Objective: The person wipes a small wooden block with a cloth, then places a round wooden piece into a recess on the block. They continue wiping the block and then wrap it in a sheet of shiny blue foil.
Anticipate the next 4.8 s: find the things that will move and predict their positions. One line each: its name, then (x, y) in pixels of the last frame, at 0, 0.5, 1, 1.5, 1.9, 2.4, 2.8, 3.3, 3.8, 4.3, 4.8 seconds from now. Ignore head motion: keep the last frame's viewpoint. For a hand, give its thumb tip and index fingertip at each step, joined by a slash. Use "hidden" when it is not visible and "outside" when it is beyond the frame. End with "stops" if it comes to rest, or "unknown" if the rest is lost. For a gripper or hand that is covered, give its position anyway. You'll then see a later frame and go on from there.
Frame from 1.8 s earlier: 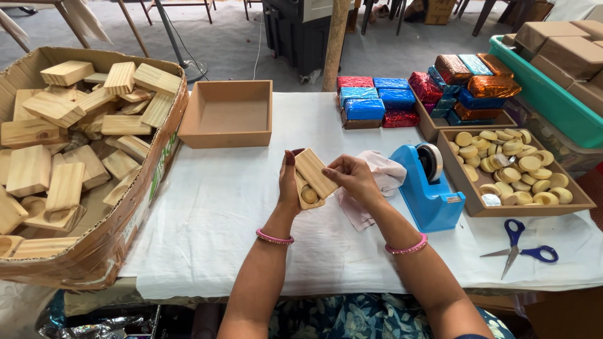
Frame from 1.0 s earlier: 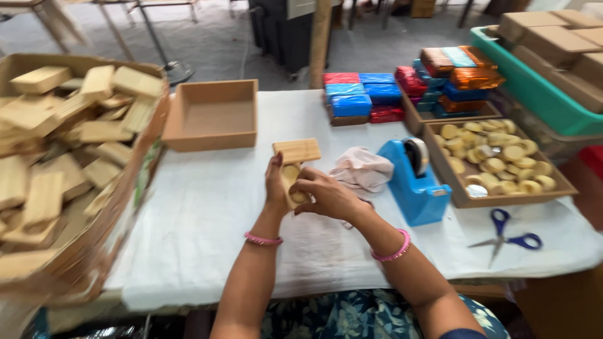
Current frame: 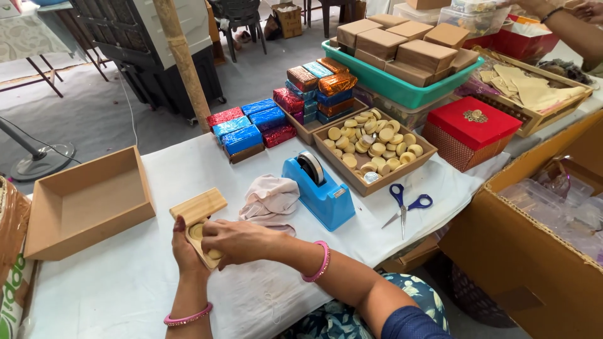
wooden block with swivel lid and round recesses: (201, 226) (199, 227) (204, 226) (215, 218) (211, 221) (199, 223) (209, 223) (209, 218) (175, 225) (180, 218) (195, 219)
pale pink cloth: (270, 202) (270, 202) (270, 202) (270, 202) (270, 202) (260, 211) (194, 226) (213, 223) (213, 236) (183, 232) (214, 222)
left hand: (176, 219)/(192, 209) (172, 220)/(191, 212) (179, 215)/(197, 210) (183, 214)/(200, 202) (188, 208)/(203, 199) (184, 213)/(176, 209) (189, 210)/(201, 197) (205, 210)/(200, 196) (145, 229)/(142, 218) (158, 215)/(162, 204) (188, 207)/(198, 192)
right hand: (221, 267)/(207, 250) (314, 155)/(319, 141) (365, 157)/(369, 143) (228, 229)/(227, 219) (224, 195)/(223, 183) (263, 206)/(256, 192) (201, 256)/(188, 219) (208, 198)/(204, 190) (216, 241)/(211, 239) (198, 235)/(189, 220) (217, 204)/(210, 186)

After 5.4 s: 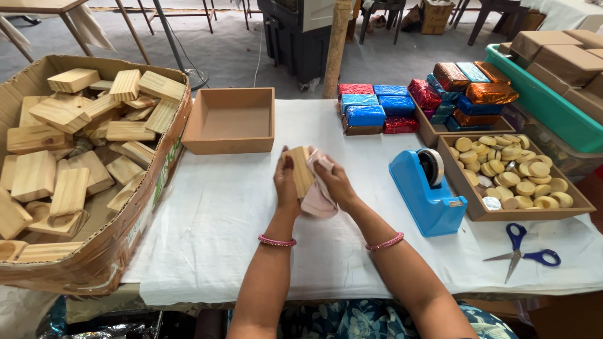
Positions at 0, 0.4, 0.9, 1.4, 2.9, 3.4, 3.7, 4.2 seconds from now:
wooden block with swivel lid and round recesses: (301, 171) (291, 172) (294, 169) (293, 172) (312, 179) (286, 166) (321, 184) (291, 161)
pale pink cloth: (319, 186) (306, 178) (300, 173) (308, 183) (316, 176) (307, 184) (334, 160) (298, 179)
left hand: (293, 157)/(298, 148) (283, 157)/(281, 144) (275, 155)/(290, 144) (281, 159)/(292, 144) (295, 158)/(309, 151) (267, 158)/(268, 154) (327, 180)/(324, 168) (272, 167)/(288, 149)
right hand: (319, 160)/(314, 153) (308, 188)/(299, 170) (306, 192)/(297, 166) (310, 182)/(308, 153) (307, 173)/(316, 143) (300, 180)/(303, 161) (338, 152)/(347, 142) (304, 194)/(302, 184)

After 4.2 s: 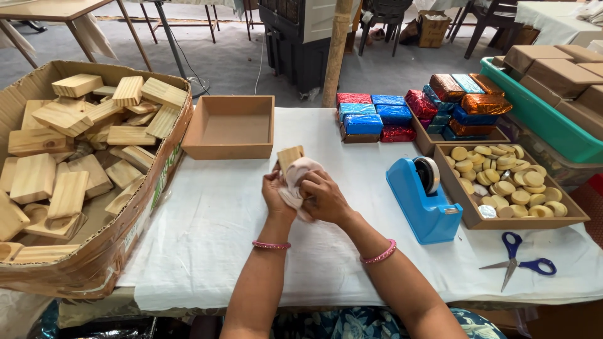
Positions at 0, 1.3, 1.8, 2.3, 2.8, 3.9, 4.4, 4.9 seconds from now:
wooden block with swivel lid and round recesses: (292, 167) (309, 186) (312, 170) (303, 179) (310, 173) (320, 195) (287, 174) (307, 185)
pale pink cloth: (300, 185) (317, 175) (329, 189) (318, 164) (328, 171) (324, 177) (312, 195) (326, 160)
left hand: (274, 172)/(290, 156) (312, 170)/(309, 156) (284, 165)/(276, 166) (294, 169)/(306, 166) (298, 168)/(299, 160) (325, 179)/(326, 169) (269, 165)/(267, 161) (320, 180)/(317, 165)
right hand: (305, 199)/(303, 190) (317, 165)/(313, 155) (325, 166)/(330, 153) (310, 181)/(301, 171) (321, 174)/(319, 159) (330, 160)/(320, 161) (296, 190)/(299, 170) (316, 170)/(316, 155)

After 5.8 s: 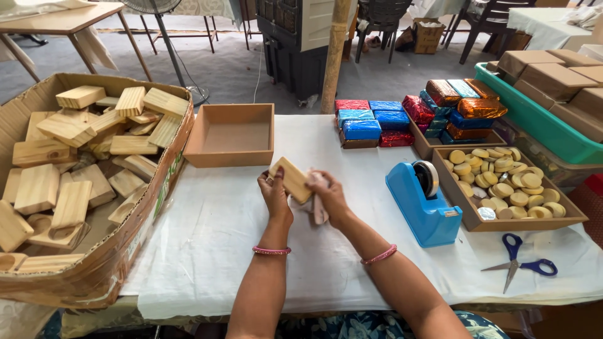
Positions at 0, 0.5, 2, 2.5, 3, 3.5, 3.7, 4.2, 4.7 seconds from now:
wooden block with swivel lid and round recesses: (291, 179) (318, 194) (313, 185) (293, 186) (285, 185) (303, 188) (290, 183) (295, 186) (328, 189)
pale pink cloth: (317, 196) (346, 170) (326, 186) (318, 198) (301, 184) (326, 178) (305, 189) (316, 199) (349, 168)
left hand: (272, 168)/(269, 167) (323, 190)/(322, 181) (321, 179)/(316, 169) (280, 171)/(287, 161) (275, 168)/(298, 164) (300, 174)/(305, 171) (286, 176)/(277, 169) (296, 172)/(294, 162) (318, 183)/(305, 173)
right hand: (302, 185)/(303, 174) (329, 176)/(329, 160) (332, 171)/(333, 162) (307, 182)/(302, 187) (289, 206)/(279, 192) (336, 163)/(341, 157) (295, 201)/(292, 182) (318, 176)/(312, 170) (342, 161)/(348, 153)

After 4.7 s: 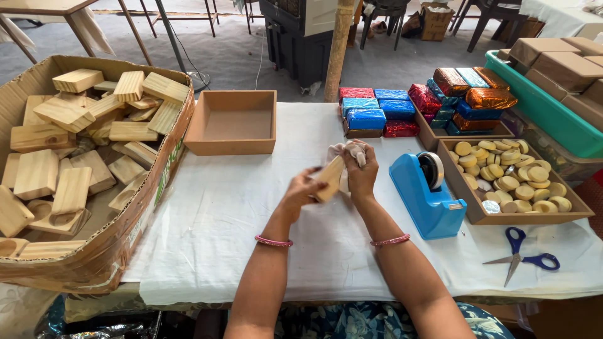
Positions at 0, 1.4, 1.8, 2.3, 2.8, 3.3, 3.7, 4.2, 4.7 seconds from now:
wooden block with swivel lid and round recesses: (328, 179) (300, 172) (312, 180) (317, 193) (287, 165) (325, 180) (280, 161) (326, 178) (292, 164)
pale pink cloth: (350, 158) (318, 163) (337, 163) (331, 182) (302, 191) (342, 154) (304, 173) (344, 161) (318, 191)
left hand: (318, 174)/(305, 163) (296, 167)/(307, 163) (304, 167)/(312, 161) (317, 178)/(321, 186) (283, 158)/(286, 158) (323, 180)/(316, 170) (275, 160)/(290, 153) (318, 170)/(328, 169) (281, 158)/(268, 146)
right hand: (342, 152)/(348, 144) (308, 181)/(315, 166) (319, 172)/(319, 158) (325, 161)/(313, 157) (305, 173)/(304, 163) (340, 151)/(345, 140) (299, 190)/(294, 169) (341, 152)/(344, 140) (307, 171)/(310, 160)

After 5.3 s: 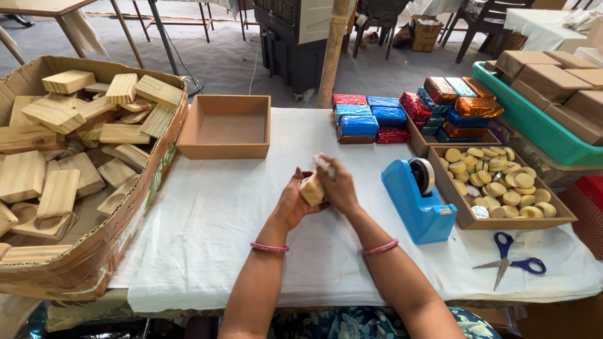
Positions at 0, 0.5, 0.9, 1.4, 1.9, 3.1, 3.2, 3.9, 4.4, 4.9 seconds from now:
wooden block with swivel lid and round recesses: (313, 188) (311, 183) (300, 186) (286, 171) (293, 173) (312, 199) (308, 199) (314, 197) (300, 177) (298, 185)
pale pink cloth: (324, 168) (327, 153) (309, 166) (305, 203) (301, 171) (330, 186) (330, 187) (331, 192) (310, 199) (316, 180)
left hand: (297, 170)/(317, 174) (300, 171)/(313, 166) (289, 166)/(301, 159) (285, 171)/(283, 163) (290, 170)/(299, 160) (317, 183)/(314, 187) (315, 182)/(313, 185) (313, 180)/(312, 183) (286, 168)/(292, 166) (282, 165)/(293, 167)
right hand: (316, 171)/(320, 158) (315, 170)/(319, 148) (298, 185)/(293, 169) (302, 181)/(303, 169) (300, 181)/(305, 155) (320, 166)/(318, 171) (318, 168)/(318, 168) (323, 163)/(317, 169) (300, 179)/(307, 161) (302, 174)/(314, 173)

